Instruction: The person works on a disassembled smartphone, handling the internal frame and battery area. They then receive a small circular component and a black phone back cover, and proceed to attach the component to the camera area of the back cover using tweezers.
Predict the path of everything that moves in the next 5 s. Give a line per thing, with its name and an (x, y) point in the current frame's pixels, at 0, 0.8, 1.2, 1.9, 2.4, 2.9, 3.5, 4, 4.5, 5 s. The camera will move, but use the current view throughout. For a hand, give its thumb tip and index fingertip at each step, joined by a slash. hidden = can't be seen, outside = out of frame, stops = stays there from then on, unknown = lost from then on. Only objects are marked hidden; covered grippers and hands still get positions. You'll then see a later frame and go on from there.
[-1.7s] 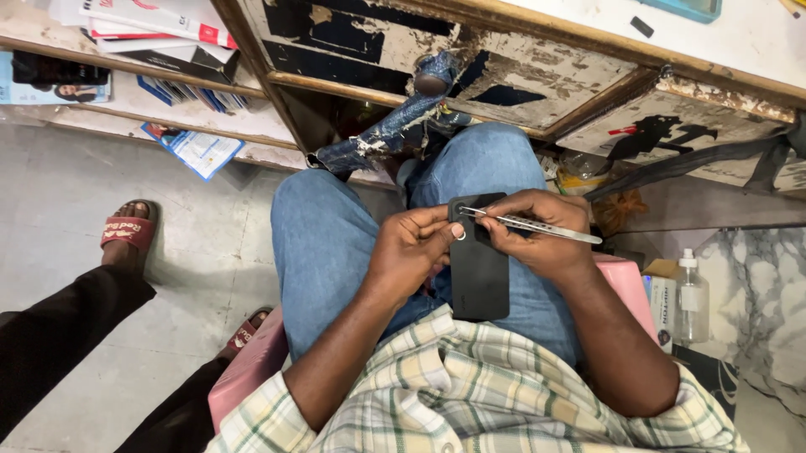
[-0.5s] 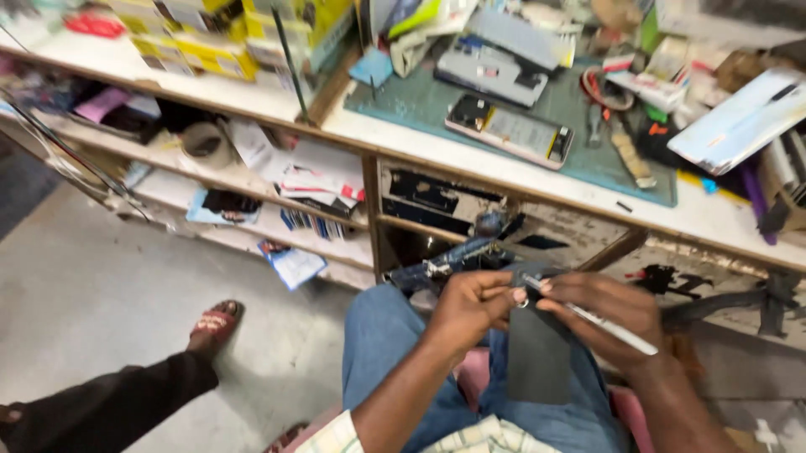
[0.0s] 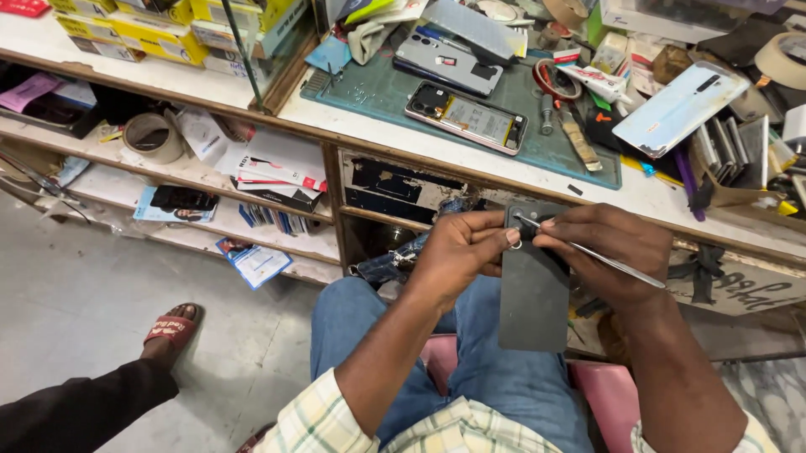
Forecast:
black phone back cover: (534, 277) (509, 288) (510, 298) (507, 296) (503, 293) (497, 292) (503, 301) (505, 310) stops
metal tweezers: (594, 255) (650, 72) (687, 27) (715, 18) (708, 32) (684, 174) (627, 270) (629, 277) stops
left hand: (515, 233)/(522, 216) (483, 250)/(488, 237) (485, 261)/(491, 249) (482, 259)/(487, 247) (477, 255)/(481, 244) (469, 255)/(476, 241) (475, 267)/(486, 253) (479, 273)/(488, 258) (484, 274)/(492, 259) (486, 274)/(494, 260)
right hand: (537, 236)/(553, 223) (615, 43)/(613, 52) outside/(651, 5) outside outside/(661, 4) (650, 147)/(638, 142) (593, 243)/(592, 237) (604, 253)/(596, 248) (614, 249)/(589, 245) (604, 250)/(581, 248)

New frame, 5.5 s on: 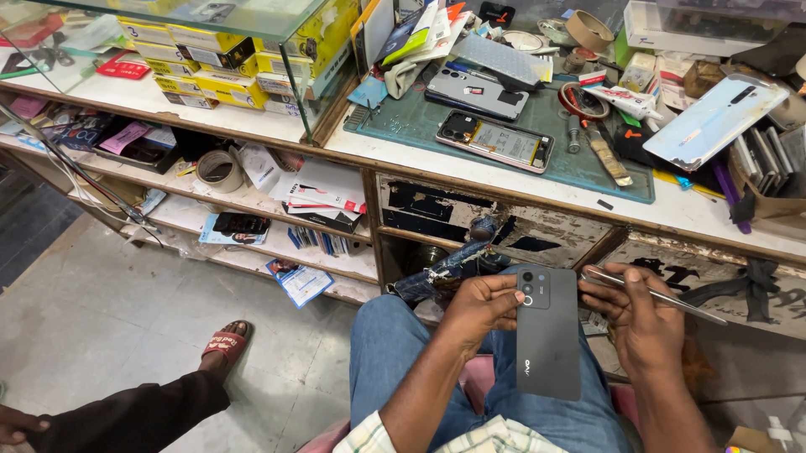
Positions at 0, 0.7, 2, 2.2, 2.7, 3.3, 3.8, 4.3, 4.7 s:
black phone back cover: (547, 332) (547, 332) (547, 331) (545, 328) (546, 328) (532, 319) (528, 317) (525, 311) (522, 304)
metal tweezers: (656, 294) (651, 296) (647, 294) (646, 292) (649, 296) (602, 301) (616, 290) (594, 297) (637, 291)
left hand: (522, 294)/(530, 283) (523, 295)/(531, 282) (522, 295)/(529, 280) (522, 295)/(527, 281) (522, 294)/(529, 281) (509, 288)/(515, 274) (506, 287)/(510, 273) (498, 279)/(503, 267) (495, 278)/(500, 266)
right hand: (631, 271)/(610, 269) (626, 270)/(604, 269) (620, 270)/(599, 268) (622, 272)/(602, 268) (628, 274)/(611, 259) (571, 285)/(562, 275) (591, 271)/(578, 265) (537, 293)/(549, 272) (583, 277)/(592, 263)

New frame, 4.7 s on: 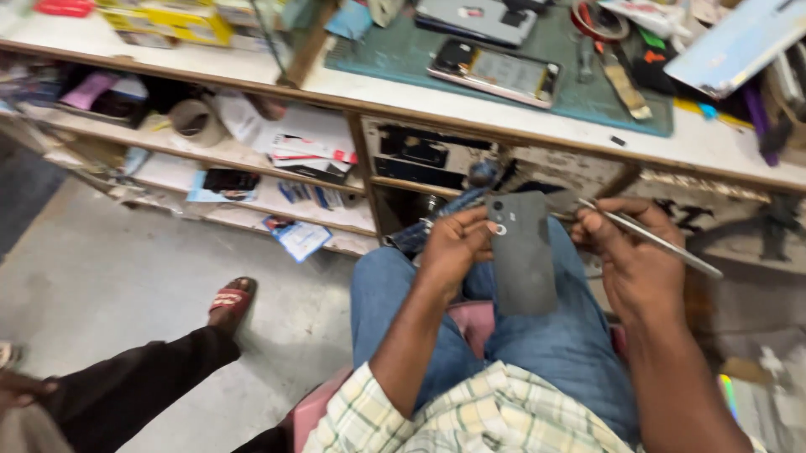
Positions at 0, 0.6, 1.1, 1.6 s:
metal tweezers: (650, 237) (655, 262) (612, 258) (613, 257)
right hand: (589, 223)/(601, 207) (598, 220)/(597, 208) (558, 237)/(565, 219) (560, 233)/(566, 214)

